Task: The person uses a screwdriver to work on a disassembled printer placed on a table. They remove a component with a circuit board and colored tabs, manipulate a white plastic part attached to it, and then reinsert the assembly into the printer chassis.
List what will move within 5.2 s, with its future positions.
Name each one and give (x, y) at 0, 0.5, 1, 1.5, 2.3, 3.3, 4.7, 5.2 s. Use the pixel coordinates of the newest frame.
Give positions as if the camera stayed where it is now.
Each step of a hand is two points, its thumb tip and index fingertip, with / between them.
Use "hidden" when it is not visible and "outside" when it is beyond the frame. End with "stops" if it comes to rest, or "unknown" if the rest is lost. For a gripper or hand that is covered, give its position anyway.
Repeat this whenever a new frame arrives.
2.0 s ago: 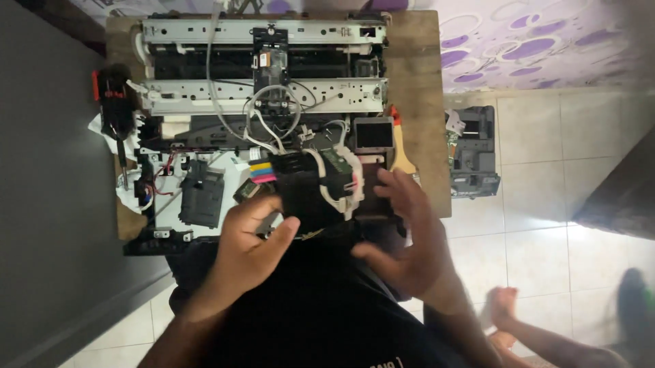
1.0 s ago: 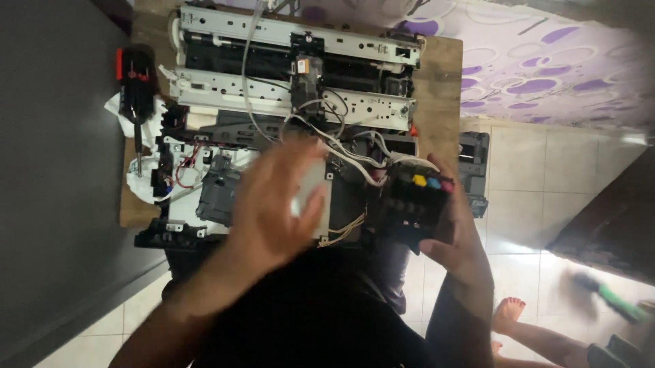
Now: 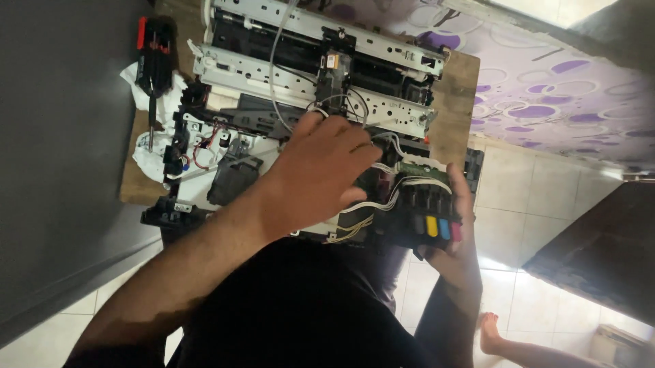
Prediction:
left hand: (363, 193)/(374, 158) (319, 121)/(325, 138) (353, 200)/(353, 191) (364, 224)/(373, 180) (376, 208)/(382, 197) (351, 214)/(392, 182) (381, 123)/(386, 148) (383, 120)/(387, 146)
right hand: (441, 249)/(446, 166) (405, 239)/(447, 170) (432, 238)/(452, 172) (440, 208)/(444, 173) (416, 209)/(457, 170) (424, 205)/(456, 169) (399, 226)/(425, 187) (404, 236)/(421, 197)

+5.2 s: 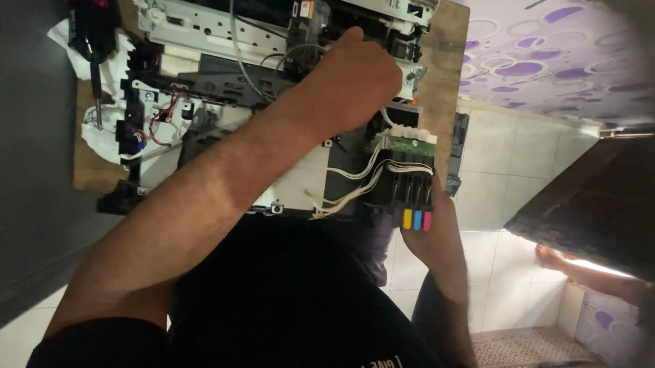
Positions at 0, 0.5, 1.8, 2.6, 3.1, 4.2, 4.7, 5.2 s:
black ink cartridge holder with circuit board, wires and colored tabs: (405, 178) (400, 177) (409, 177) (413, 177) (409, 179) (399, 181) (397, 182) (394, 185)
left hand: (367, 82)/(372, 112) (372, 81)/(376, 110) (376, 78)/(376, 109) (378, 73)/(378, 104) (384, 74)/(385, 101) (392, 76)/(398, 84) (374, 74)/(374, 104) (329, 114)/(331, 118)
right hand: (394, 207)/(410, 165) (398, 208)/(435, 149) (410, 212)/(419, 193) (414, 207)/(406, 204) (395, 229)/(417, 171) (370, 205)/(421, 165) (372, 210)/(430, 164) (378, 123)/(372, 109)

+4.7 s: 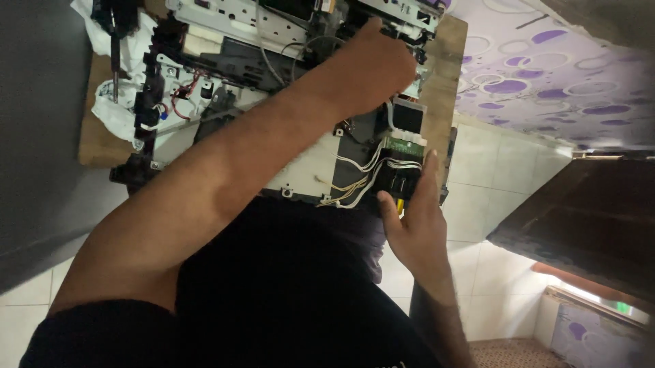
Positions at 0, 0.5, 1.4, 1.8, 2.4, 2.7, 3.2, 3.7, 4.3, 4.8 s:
left hand: (385, 71)/(385, 97) (349, 97)/(352, 100) (256, 154)/(268, 128) (276, 149)/(288, 126) (366, 113)/(377, 125) (388, 103)/(395, 110) (389, 105)/(379, 120) (387, 100)/(388, 109) (391, 104)/(387, 111) (402, 93)/(389, 119)
right hand: (382, 196)/(437, 154) (390, 113)/(386, 99) (389, 109)/(381, 103) (412, 137)/(412, 122) (406, 211)/(416, 185) (410, 207)/(418, 194) (409, 211)/(409, 197) (407, 210)/(401, 196) stops

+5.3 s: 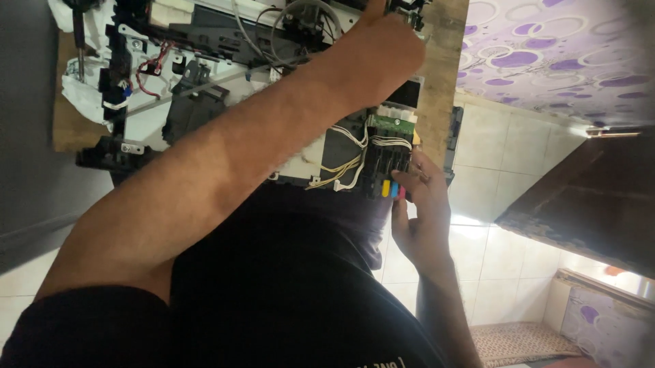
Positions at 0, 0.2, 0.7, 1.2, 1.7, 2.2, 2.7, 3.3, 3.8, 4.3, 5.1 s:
left hand: (373, 56)/(382, 83) (396, 57)/(399, 77) (373, 111)/(389, 101) (345, 144)/(348, 148) (364, 150)/(350, 153) (373, 140)/(364, 144) (380, 137)/(369, 139) (372, 137)/(362, 140) (355, 151)/(347, 158) (358, 157)/(342, 166) (361, 144)/(346, 156)
right hand: (400, 194)/(396, 176) (388, 197)/(397, 175) (402, 213)/(430, 173) (387, 201)/(407, 167) (379, 216)/(398, 164) (380, 163)/(382, 136) (371, 151)/(382, 132) (374, 151)/(376, 145) (373, 171)/(370, 151) (364, 184)/(367, 162) (365, 188)/(368, 154)

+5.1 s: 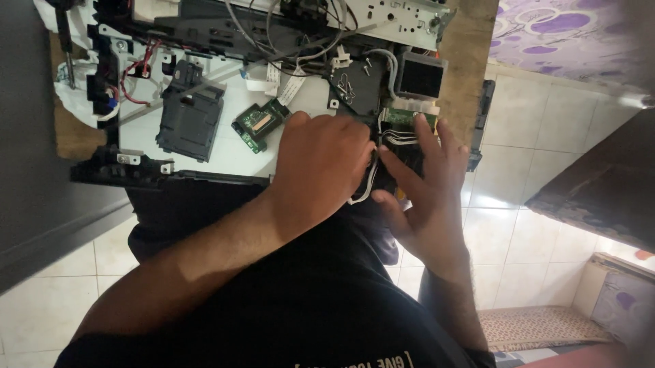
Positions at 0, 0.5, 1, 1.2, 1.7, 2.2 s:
left hand: (371, 142)/(354, 155) (352, 166)/(349, 179) (366, 177)/(357, 179) (364, 154)/(359, 163) (362, 149)/(357, 160) (346, 179)/(347, 160)
right hand: (374, 194)/(378, 154) (370, 197)/(378, 160) (378, 221)/(378, 179) (370, 217)/(376, 173) (361, 201)/(377, 160) (449, 202)/(474, 144)

